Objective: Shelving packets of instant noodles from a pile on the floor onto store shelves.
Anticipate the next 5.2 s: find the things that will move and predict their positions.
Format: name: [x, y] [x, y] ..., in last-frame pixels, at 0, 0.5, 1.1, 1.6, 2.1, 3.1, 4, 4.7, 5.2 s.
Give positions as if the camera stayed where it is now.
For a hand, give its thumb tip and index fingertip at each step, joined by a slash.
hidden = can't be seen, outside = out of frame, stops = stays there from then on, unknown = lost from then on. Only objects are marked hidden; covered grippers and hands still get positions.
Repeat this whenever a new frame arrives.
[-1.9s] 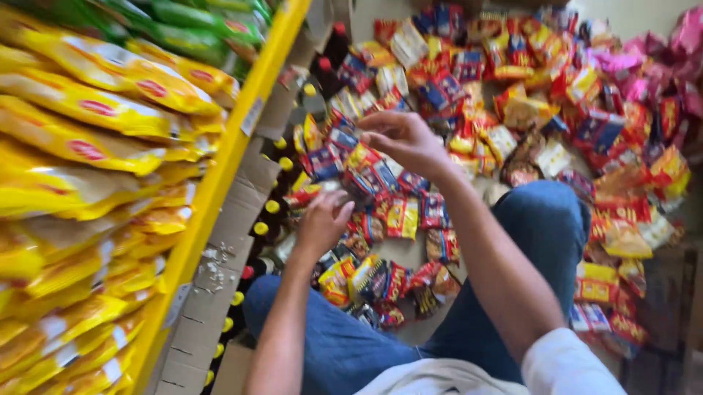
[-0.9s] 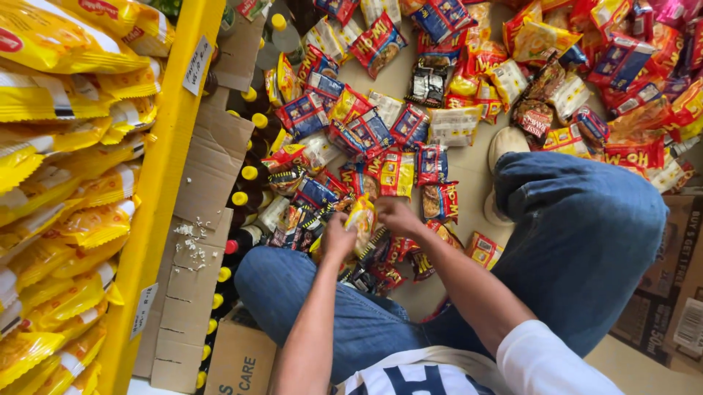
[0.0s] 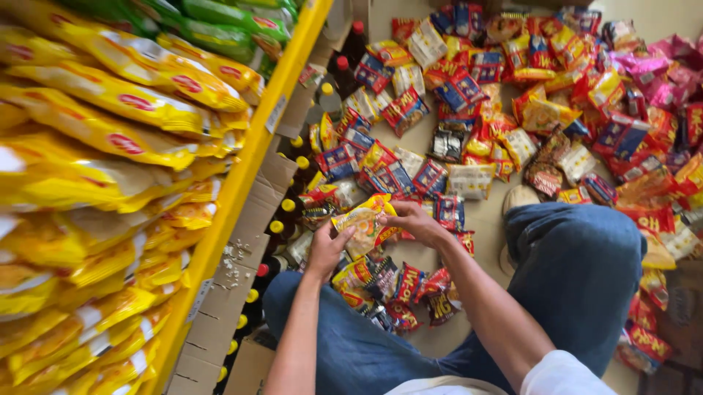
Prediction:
yellow noodle packet with egg picture: [365, 224] [346, 195] hidden hidden hidden hidden hidden hidden hidden
left hand: [354, 228]/[354, 217] [325, 198]/[308, 169] unknown
right hand: [381, 221]/[376, 219] [378, 182]/[375, 168] [337, 364]/[122, 24] unknown

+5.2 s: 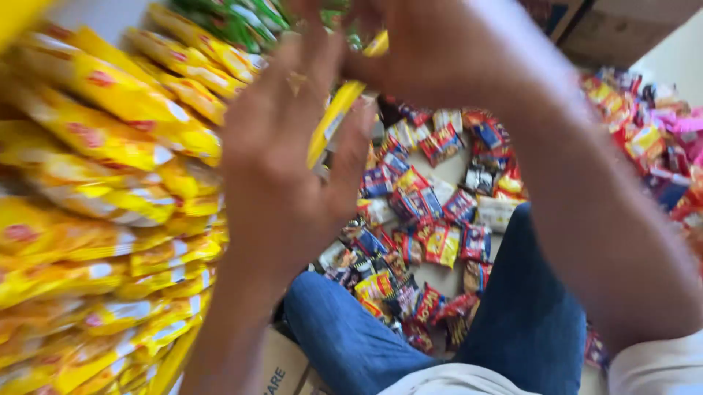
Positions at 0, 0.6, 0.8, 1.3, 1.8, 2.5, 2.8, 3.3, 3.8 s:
yellow noodle packet with white back: hidden [385, 206] [385, 206] [385, 206] [374, 204] [409, 219] [425, 224] [424, 197] [429, 114]
left hand: [363, 115]/[328, 44] [376, 256]/[370, 250] [369, 242]/[358, 224] [357, 204]/[352, 197] [384, 223]/[379, 216] [387, 220]/[390, 220] [406, 221]/[410, 221] [404, 199]/[405, 190] [391, 157]/[347, 100]
right hand: [325, 67]/[320, 4] [426, 219]/[423, 216] [432, 224]/[429, 223] [447, 230]/[446, 226] [436, 231]/[435, 227] [432, 218]/[437, 206] [435, 220]/[433, 216] [437, 205]/[432, 186] [460, 124]/[445, 84]

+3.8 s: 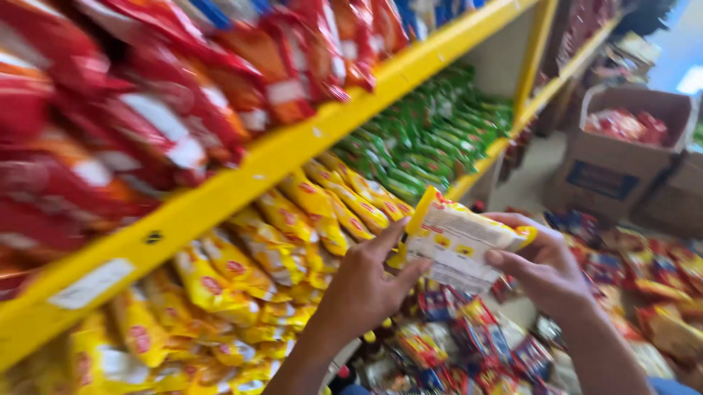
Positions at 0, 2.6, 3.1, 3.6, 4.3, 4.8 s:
yellow noodle packet with egg picture: hidden hidden hidden hidden [683, 323] outside

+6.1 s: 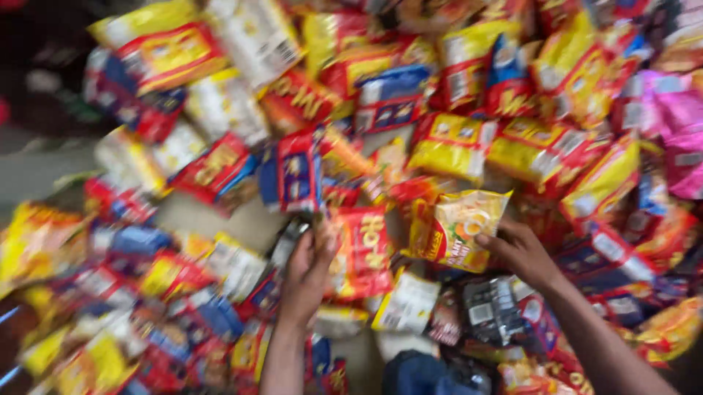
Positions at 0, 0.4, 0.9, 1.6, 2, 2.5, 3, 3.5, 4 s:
yellow noodle packet with egg picture: [461, 228] [436, 267] outside [232, 390] [236, 394] outside stops
yellow noodle packet with egg picture: hidden hidden hidden hidden hidden hidden [269, 332] [201, 368] outside
red-orange Ho-Mi noodle packet: [357, 252] [301, 287] [157, 252] [168, 254] stops
red and yellow Ho-Mi noodle packet: hidden [370, 262] [370, 262] [383, 300] [436, 270] [364, 255] [446, 265] [446, 265] hidden
yellow-backed Ho-Mi noodle packet: [453, 146] [453, 146] [453, 146] [453, 146] [453, 146] [422, 209] [394, 212] [394, 212] hidden
left hand: [332, 242]/[332, 225] [259, 293]/[264, 261] [297, 388]/[292, 326] [235, 375]/[225, 349] [233, 376]/[222, 347] [270, 343]/[254, 314] [260, 326]/[239, 306] [236, 351]/[196, 346] outside
right hand: [489, 239]/[477, 229] [435, 288]/[435, 264] [333, 383]/[323, 339] [401, 318]/[402, 310] [455, 249]/[444, 220] [367, 292]/[371, 231] [483, 214]/[489, 192] [462, 254]/[461, 254] outside/[333, 392]

